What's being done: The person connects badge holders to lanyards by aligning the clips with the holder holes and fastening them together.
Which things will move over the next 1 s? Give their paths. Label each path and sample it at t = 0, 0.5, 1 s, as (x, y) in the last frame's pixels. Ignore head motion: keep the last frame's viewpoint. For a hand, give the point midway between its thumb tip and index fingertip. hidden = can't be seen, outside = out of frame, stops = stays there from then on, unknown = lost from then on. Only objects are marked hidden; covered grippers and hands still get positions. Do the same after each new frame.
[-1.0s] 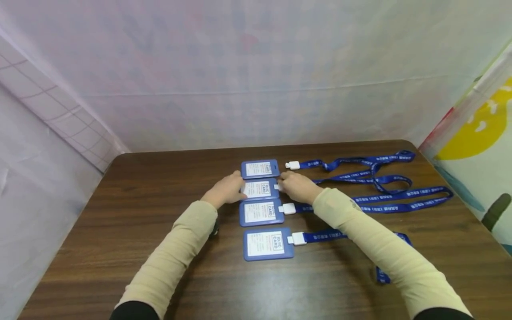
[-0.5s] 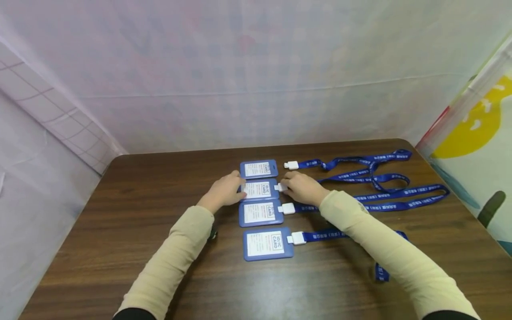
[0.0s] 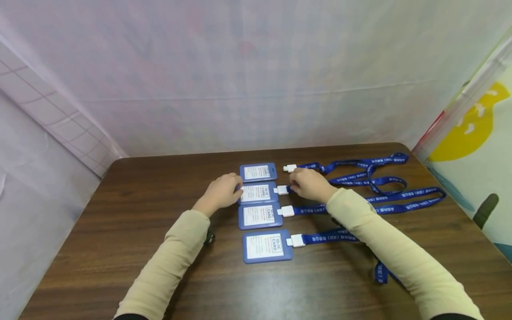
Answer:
right hand: (290, 187) (293, 176) (290, 168)

